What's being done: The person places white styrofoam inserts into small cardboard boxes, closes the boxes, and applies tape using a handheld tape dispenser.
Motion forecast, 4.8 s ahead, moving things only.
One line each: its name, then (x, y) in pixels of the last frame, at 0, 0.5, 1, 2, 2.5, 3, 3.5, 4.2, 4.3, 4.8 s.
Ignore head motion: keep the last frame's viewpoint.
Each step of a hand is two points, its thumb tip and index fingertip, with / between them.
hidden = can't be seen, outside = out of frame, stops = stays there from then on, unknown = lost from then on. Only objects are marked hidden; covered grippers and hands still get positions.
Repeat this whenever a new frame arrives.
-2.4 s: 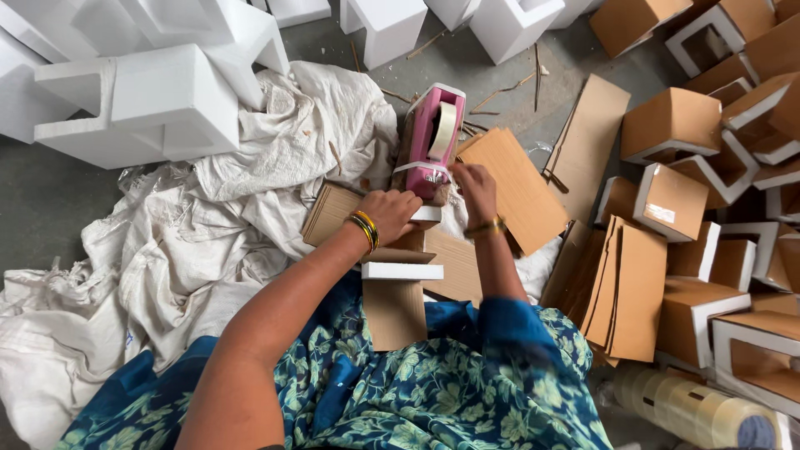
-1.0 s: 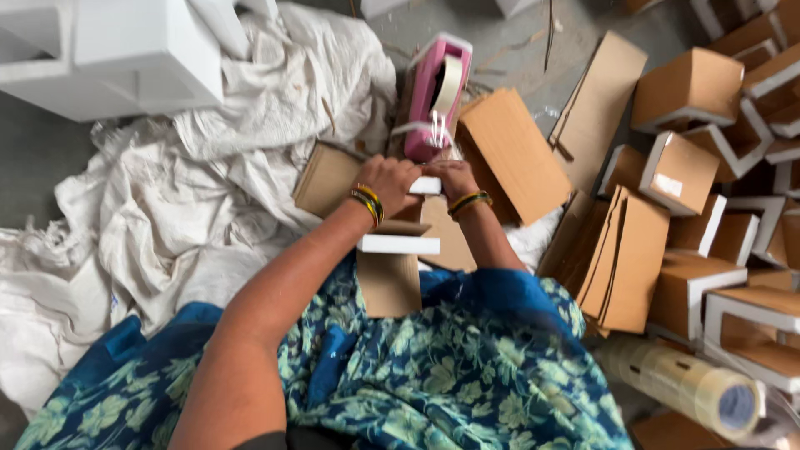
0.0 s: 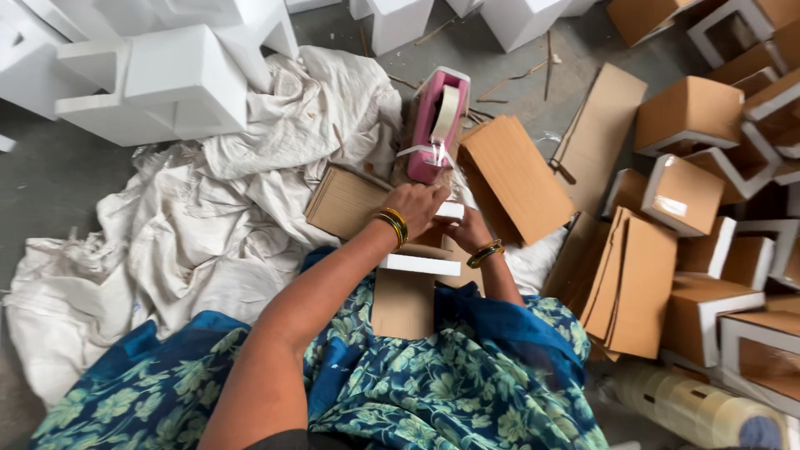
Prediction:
U-shaped styrofoam insert wrapped in cardboard: (416, 244) (423, 248) (432, 246) (429, 248) (426, 243) (429, 240) (432, 245) (435, 249) (434, 250) (430, 240)
left hand: (433, 220)/(443, 196) (441, 142)/(426, 145) (422, 215)/(421, 212) (396, 214)/(407, 163) (410, 239)/(416, 190) (405, 221)/(408, 201) (424, 181)/(415, 186) (405, 229)/(420, 188) (421, 232)/(428, 208) (417, 210)/(411, 186)
right hand: (440, 230)/(437, 215) (440, 234)/(441, 210) (451, 234)/(452, 210) (457, 239)/(456, 213) (457, 233)/(456, 209) (460, 234)/(458, 207) (453, 237)/(453, 215) (454, 239)/(452, 212) (455, 239)/(452, 213) (470, 230)/(473, 204)

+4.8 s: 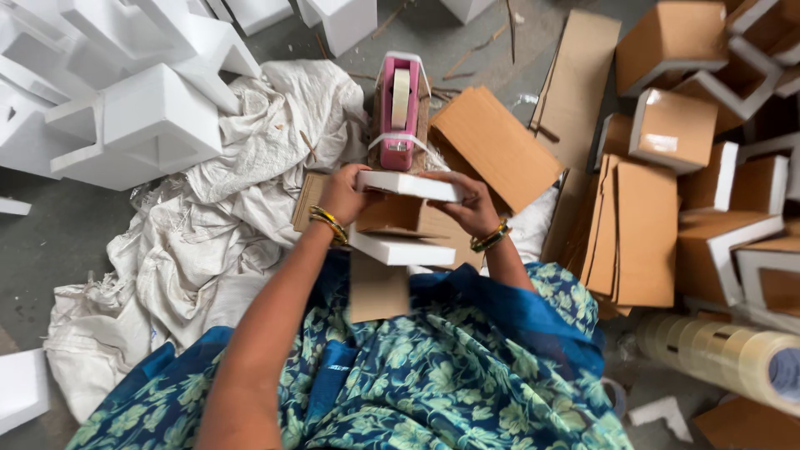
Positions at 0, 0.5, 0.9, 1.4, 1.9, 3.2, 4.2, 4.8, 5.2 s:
U-shaped styrofoam insert wrapped in cardboard: (400, 219) (405, 217) (411, 209) (379, 224) (416, 247) (402, 232) stops
left hand: (385, 193)/(374, 170) (390, 199)/(393, 174) (415, 215)/(409, 154) (356, 209)/(343, 183) (381, 238)/(377, 199) (380, 190)/(381, 180) (396, 217)/(392, 189) (389, 168)/(384, 149) (393, 147)/(389, 147)
right hand: (433, 201)/(430, 174) (428, 213)/(436, 153) (429, 207)/(428, 180) (410, 217)/(404, 199) (416, 205)/(427, 166) (405, 225)/(418, 195) (424, 218)/(419, 195) (416, 211)/(412, 183) (411, 210)/(409, 185)

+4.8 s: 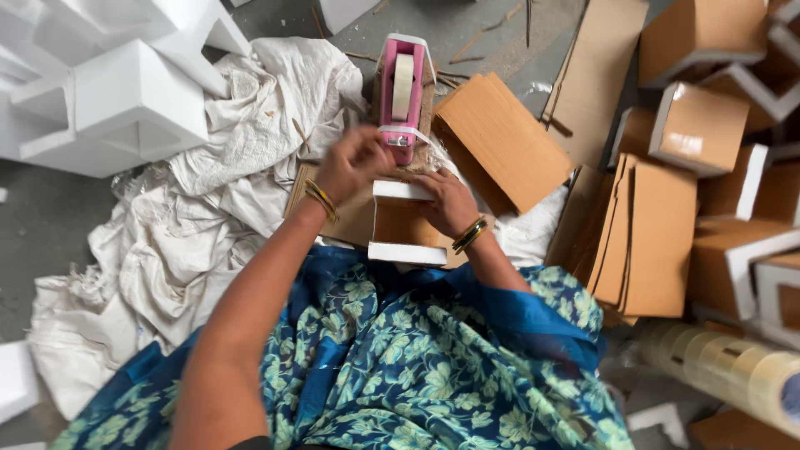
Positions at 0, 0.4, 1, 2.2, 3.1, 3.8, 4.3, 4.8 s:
U-shaped styrofoam insert wrapped in cardboard: (408, 221) (403, 223) (408, 217) (412, 220) (384, 203) (389, 207) (385, 210) (395, 213)
left hand: (386, 159)/(380, 138) (390, 135)/(385, 134) (392, 207)/(366, 156) (383, 173)/(369, 163) (381, 161)/(386, 154) (397, 189)/(383, 166) (386, 191)/(384, 172) (382, 175)/(387, 172)
right hand: (413, 205)/(409, 175) (408, 204)/(407, 178) (422, 203)/(409, 175) (419, 205)/(402, 180) (412, 136)/(412, 139) (412, 200)/(412, 197) (415, 138)/(418, 152) (416, 177)/(410, 177)

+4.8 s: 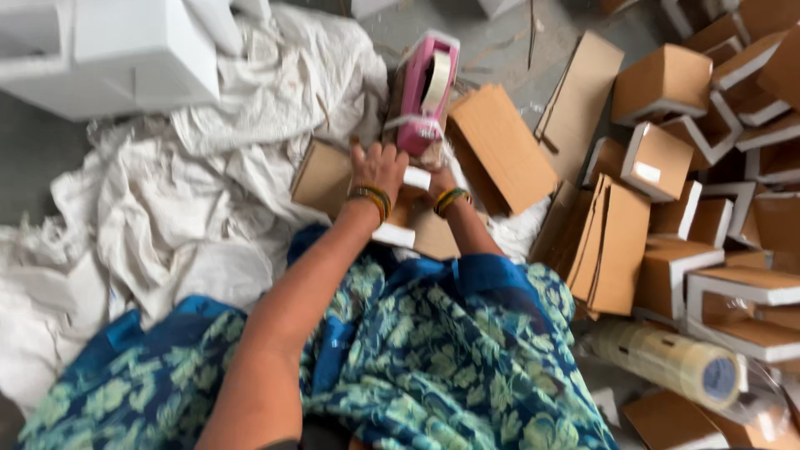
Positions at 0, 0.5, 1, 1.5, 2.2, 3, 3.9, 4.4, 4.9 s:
U-shaped styrofoam insert wrapped in cardboard: (395, 206) (401, 191) (424, 209) (423, 187) (430, 182) (428, 201) (431, 207) stops
left hand: (397, 165)/(401, 164) (396, 172)/(358, 153) (413, 207)/(408, 150) (408, 169)/(418, 143) (434, 170)/(423, 143) (415, 184)/(417, 165) (416, 187)/(413, 166) (420, 186)/(432, 168) (442, 174)/(424, 174)
right hand: (416, 175)/(409, 173) (456, 200)/(436, 183) (443, 203)/(432, 169) (441, 103)/(443, 118) (423, 186)/(418, 188) (410, 260)/(400, 257) (431, 166)/(433, 164) (481, 167)/(478, 163) (424, 197)/(420, 190)

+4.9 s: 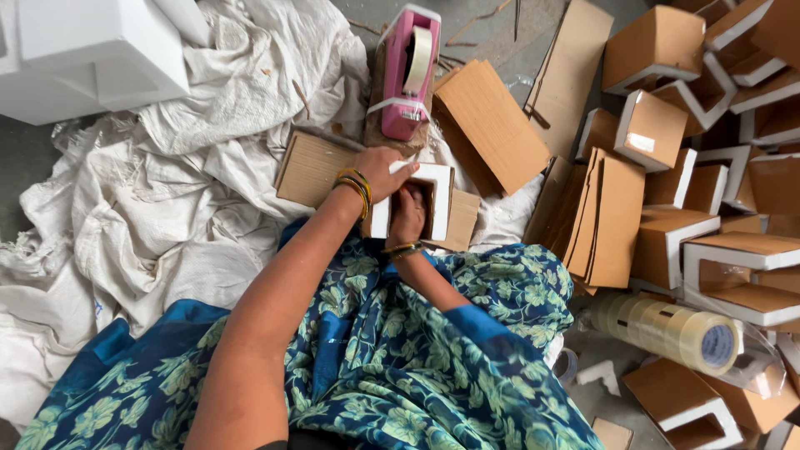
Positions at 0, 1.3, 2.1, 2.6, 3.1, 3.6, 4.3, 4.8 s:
U-shaped styrofoam insert wrapped in cardboard: (411, 201) (499, 287) (525, 300) (550, 340) (523, 363) (489, 338) (478, 277) (551, 318)
left hand: (419, 165)/(401, 166) (505, 372)/(466, 238) (432, 301)/(447, 265) (499, 410)/(505, 404) (516, 440)/(539, 337) (507, 313)/(497, 279) (424, 274)/(419, 246) (531, 367)/(486, 265)
right hand: (404, 191)/(400, 183) (492, 260)/(461, 228) (559, 292)/(534, 244) (575, 305)/(534, 262) (535, 336)/(487, 296) (511, 324)/(465, 284) (523, 288)/(509, 261) (547, 367)/(550, 337)

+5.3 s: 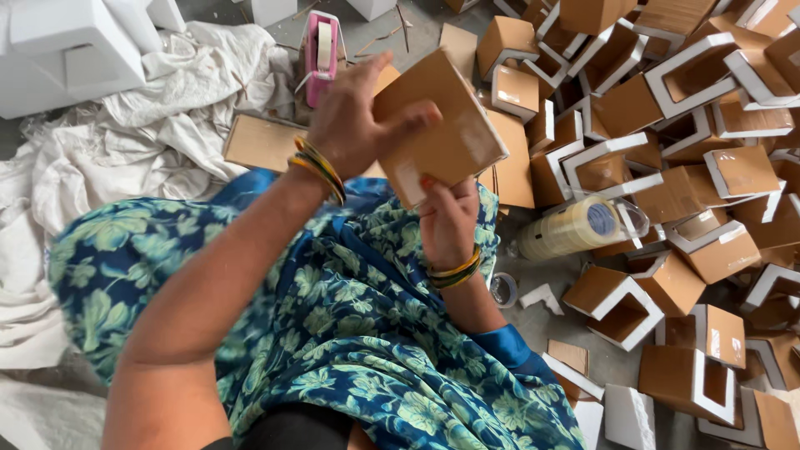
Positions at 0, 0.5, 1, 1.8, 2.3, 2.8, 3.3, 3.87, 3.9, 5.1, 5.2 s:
U-shaped styrofoam insert wrapped in cardboard: (435, 127) (350, 80) (294, 100) (309, 157) (324, 163) (309, 137) (314, 143) (346, 140) (363, 135) outside (782, 185)
left hand: (432, 116)/(390, 66) (285, 39)/(290, 41) (250, 93)/(266, 94) (298, 141)/(295, 126) (301, 154)/(301, 130) (295, 177)/(297, 153) (284, 170)/(300, 154) (282, 178)/(279, 156) (285, 178)/(282, 158) (331, 229)/(330, 229) (336, 230)/(332, 228)
right hand: (432, 182)/(444, 152) (314, 136)/(326, 107) (280, 151)/(281, 101) (327, 146)/(328, 136) (334, 159)/(333, 150) (335, 184)/(329, 150) (327, 168)/(321, 150) (387, 169)/(388, 157) (404, 166)/(405, 155) (481, 109)/(481, 94) (473, 112)/(473, 96)

